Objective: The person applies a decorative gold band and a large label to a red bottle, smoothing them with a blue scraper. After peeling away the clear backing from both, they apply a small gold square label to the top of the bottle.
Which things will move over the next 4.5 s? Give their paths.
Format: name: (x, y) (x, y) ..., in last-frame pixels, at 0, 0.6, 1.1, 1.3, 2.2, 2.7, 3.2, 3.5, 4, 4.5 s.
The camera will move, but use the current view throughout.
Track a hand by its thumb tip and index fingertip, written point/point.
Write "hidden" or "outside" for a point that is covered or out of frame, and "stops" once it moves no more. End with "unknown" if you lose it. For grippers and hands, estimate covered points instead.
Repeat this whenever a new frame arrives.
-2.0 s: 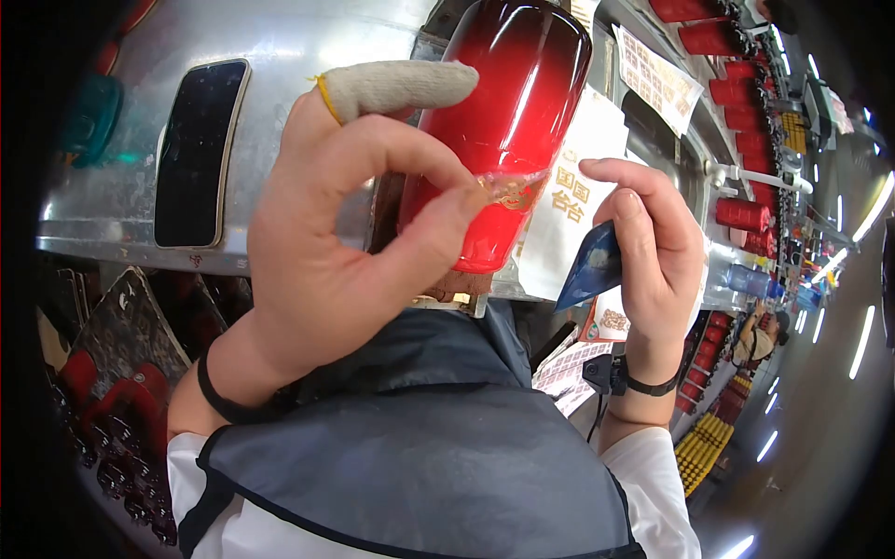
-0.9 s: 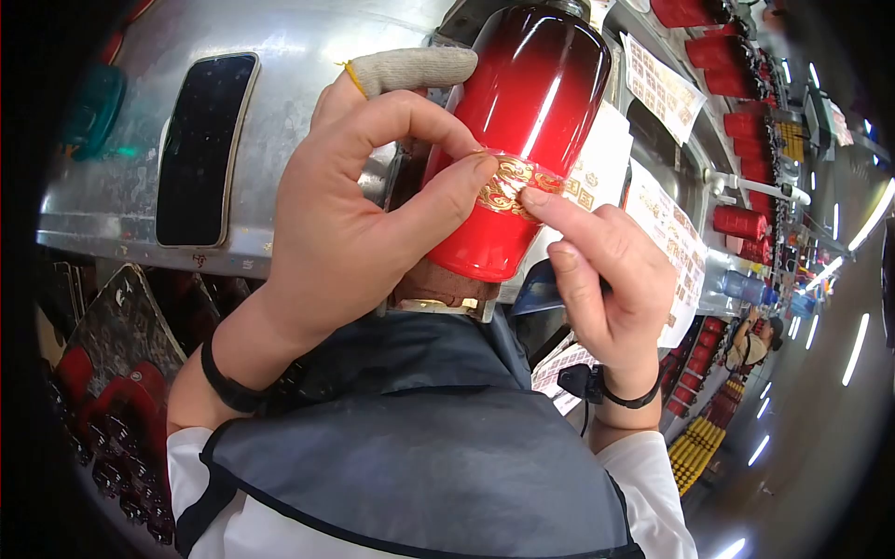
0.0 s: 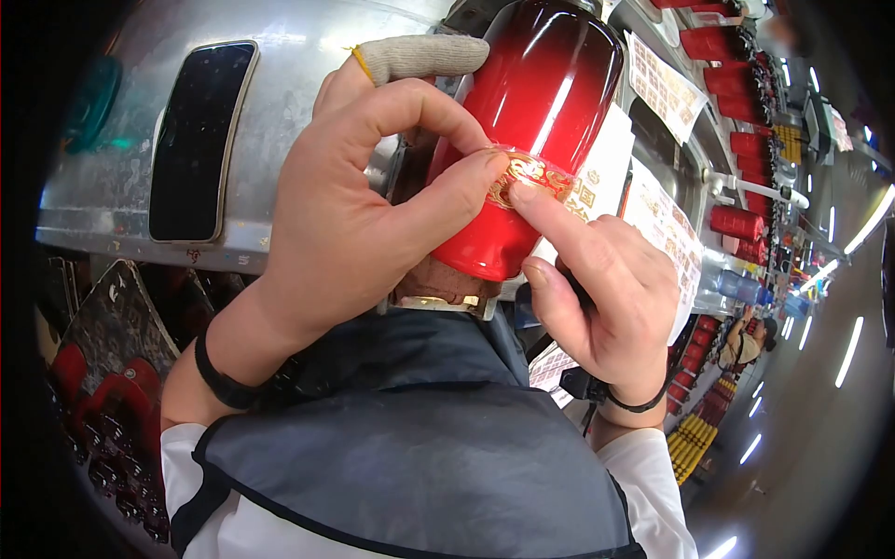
blue scraper: (529, 305) (525, 301) (561, 313) (562, 307) (621, 215) (549, 227) (520, 224) (534, 207) (534, 257) (558, 257)
left hand: (458, 166)/(463, 145) (459, 166)/(465, 145) (453, 169)/(464, 147) (457, 166)/(467, 145) (474, 227)/(457, 58) (487, 264)/(488, 55) (482, 250)/(505, 89) (476, 254)/(505, 103) (473, 235)/(500, 93) (485, 257)/(503, 81)
right hand: (530, 261)/(526, 195) (529, 260)/(527, 200) (549, 275)/(561, 235) (542, 287)/(562, 235) (601, 233)/(637, 177) (565, 284)/(565, 232) (556, 273)/(535, 223) (550, 281)/(533, 219) (560, 318)/(553, 252) (575, 299)/(576, 247)

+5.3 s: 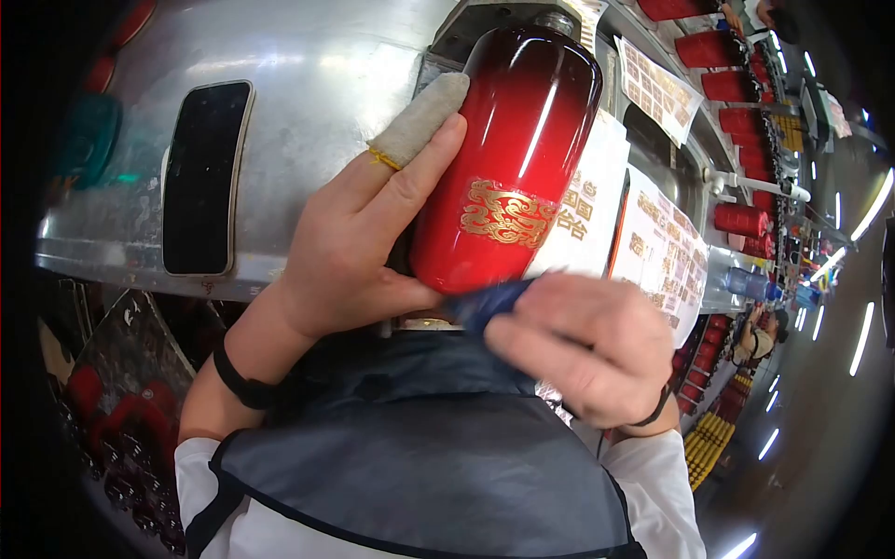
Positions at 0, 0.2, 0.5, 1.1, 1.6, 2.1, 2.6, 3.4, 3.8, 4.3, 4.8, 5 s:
blue scraper: (489, 306) (527, 314) (526, 267) (501, 249) (576, 251) (575, 254) (543, 272) (513, 309) (589, 257) (642, 205) (605, 221) (586, 251)
gold ornamental band decal: (508, 214) (508, 215) (508, 209) (522, 205) (509, 214) (508, 216) (509, 215) (503, 214) (500, 216) (493, 214) (458, 204) (440, 199)
left hand: (471, 277)/(465, 116) (473, 282)/(466, 114) (476, 289)/(469, 118) (465, 270)/(478, 143) (461, 281)/(461, 116) (484, 293)/(489, 104) (485, 277)/(494, 101) (471, 283)/(461, 99) (481, 287)/(487, 122) (460, 289)/(457, 101) (439, 286)/(473, 120) (448, 285)/(471, 119)
right hand: (533, 361)/(511, 329) (550, 354)/(533, 319) (552, 304)/(539, 263) (528, 335)/(506, 275) (560, 276)/(566, 233) (595, 268)/(600, 223) (577, 314)/(569, 257) (551, 330)/(538, 294) (571, 270)/(593, 232) (614, 216)/(635, 192) (592, 232)/(605, 210) (586, 258)/(599, 224)

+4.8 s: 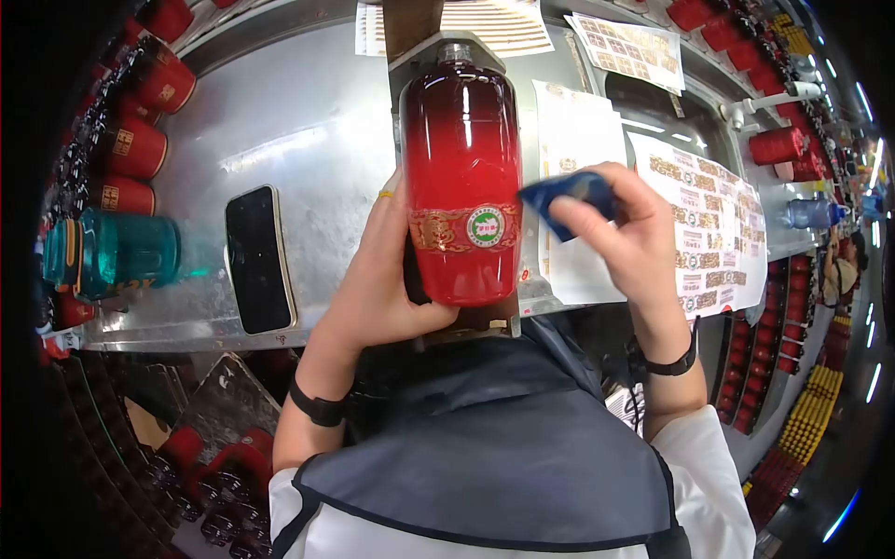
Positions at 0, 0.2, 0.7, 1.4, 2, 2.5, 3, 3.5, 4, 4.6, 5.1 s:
red glass bottle: (461, 179) (457, 179) (457, 180) (428, 182) (437, 180) (446, 182) (463, 182) (459, 185) (456, 192) stops
blue scraper: (569, 200) (551, 234) (743, 205) (753, 290) (755, 286) (763, 284) (698, 257) (556, 311) (554, 328) (546, 321) (554, 327)
gold text label decal: hidden hidden hidden hidden hidden hidden (653, 208) (479, 279) (472, 286) (469, 271) (466, 271)
left hand: (452, 300)/(425, 161) (464, 298)/(427, 160) (479, 285)/(395, 142) (451, 269)/(380, 161) (462, 270)/(381, 157) (468, 271)/(390, 156) (470, 285)/(395, 151) (479, 294)/(393, 161) (471, 299)/(469, 244) (438, 265)/(432, 260) (437, 261)/(418, 226)
right hand: (558, 215)/(567, 190) (552, 240)/(556, 206) (761, 195)/(750, 179) (758, 262)/(763, 275) (753, 269)/(757, 278) (767, 270)/(769, 275) (678, 215)/(675, 202) (499, 272)/(513, 240) (505, 292)/(514, 285) (496, 271)/(510, 261) (496, 270)/(508, 269)

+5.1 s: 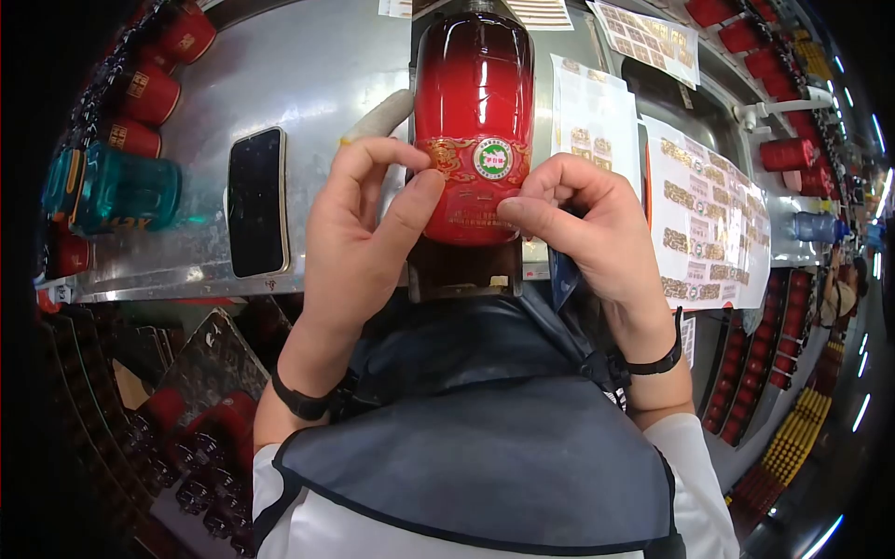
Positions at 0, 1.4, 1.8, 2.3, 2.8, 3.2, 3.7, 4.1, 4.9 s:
blue scraper: (562, 275) (577, 265) (557, 277) (552, 277) (563, 268) (565, 270) (564, 272) (576, 216) (463, 243)
left hand: (445, 190)/(428, 156) (478, 198)/(422, 120) (479, 197)/(421, 117) (468, 192)/(420, 118) (455, 185)/(417, 116) (448, 179)/(416, 116) (455, 183)/(423, 115) (450, 184)/(413, 116) (472, 230)/(426, 108)
right hand: (504, 209)/(517, 211) (533, 193)/(537, 156) (501, 213)/(515, 141) (494, 213)/(513, 139) (513, 195)/(516, 137) (520, 188)/(515, 138) (514, 202)/(514, 147) (603, 153)/(553, 161) (526, 283)/(483, 235)

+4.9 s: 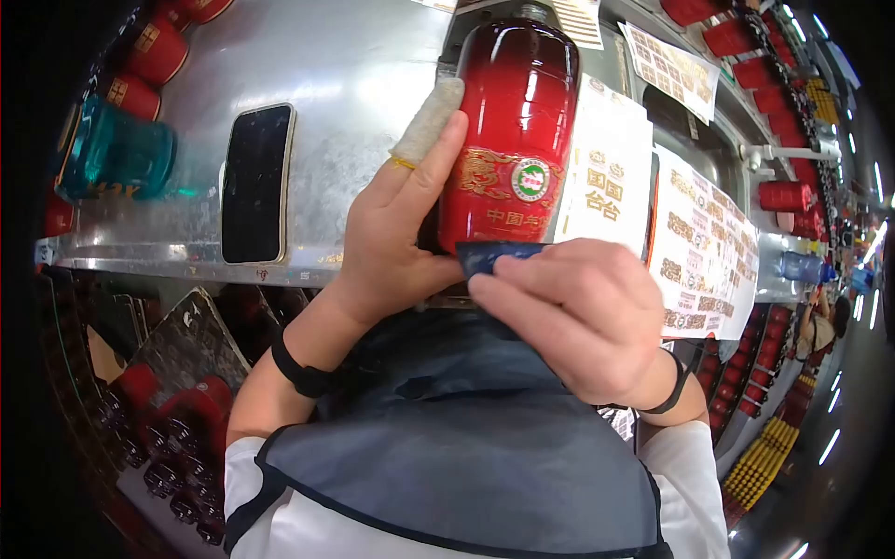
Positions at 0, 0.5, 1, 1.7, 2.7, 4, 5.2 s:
blue scraper: (492, 263) (483, 251) (583, 249) (548, 284) (557, 243) (652, 215) (668, 203)
gold text label decal: (513, 224) (511, 220) (506, 222) (499, 225) (509, 234) (498, 241) (500, 231)
gold two-character decal: (594, 182) (594, 182) (594, 182) (594, 182) (594, 182) (594, 182) (650, 164)
gold two-character decal: (614, 190) (614, 190) (614, 190) (614, 190) (614, 190) (614, 190) (647, 176)
right hand: (548, 309)/(518, 259) (524, 322)/(488, 273) (571, 249)/(584, 217) (555, 282)/(561, 266) (572, 226)/(581, 182) (616, 176)/(653, 126) (665, 161)/(648, 149)

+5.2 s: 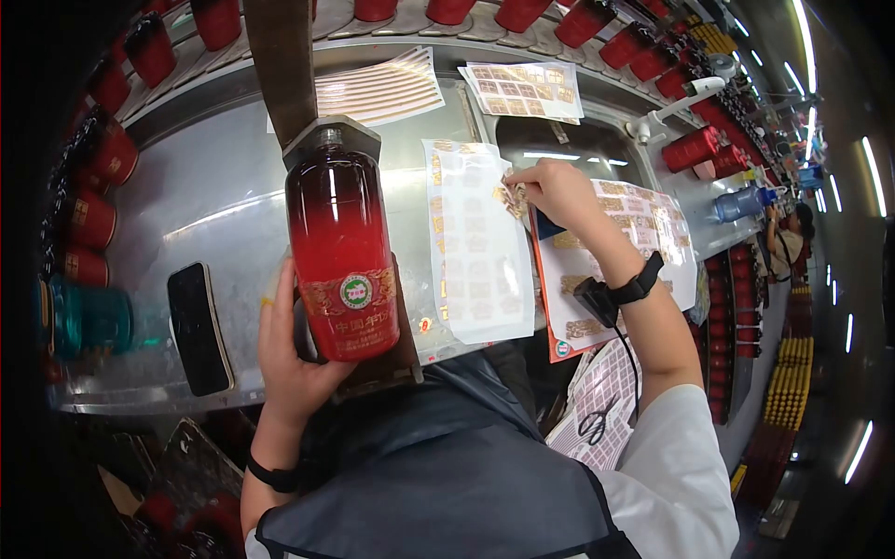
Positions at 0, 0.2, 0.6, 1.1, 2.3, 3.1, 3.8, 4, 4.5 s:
blue scraper: (547, 224) (554, 221) (593, 310) (588, 356) (523, 320) (557, 168) (439, 239) (427, 248) (417, 247)
gold text label decal: (362, 328) (362, 329) (356, 345) hidden hidden (363, 333) (347, 330) stops
gold two-character decal: (509, 200) (508, 199) (473, 281) (469, 333) hidden (521, 153) (325, 241) (335, 229) (333, 218)
gold two-character decal: (520, 207) (519, 206) (514, 280) (505, 314) hidden (505, 199) hidden hidden hidden
left hand: (362, 337)/(287, 259) (365, 340)/(288, 259) (414, 386)/(356, 249) (441, 324)/(440, 316) (368, 289)/(364, 270) (357, 272)/(284, 194) (301, 240)/(282, 189) (351, 255)/(282, 184) (352, 253)/(282, 182)
right hand: (530, 187)/(510, 182) (536, 186)/(514, 179) (530, 266)/(496, 224) (531, 318)/(508, 253) (442, 282)/(419, 210) (531, 158)/(535, 154) (355, 212)/(367, 209) (350, 208)/(356, 199) (344, 195)/(360, 190)

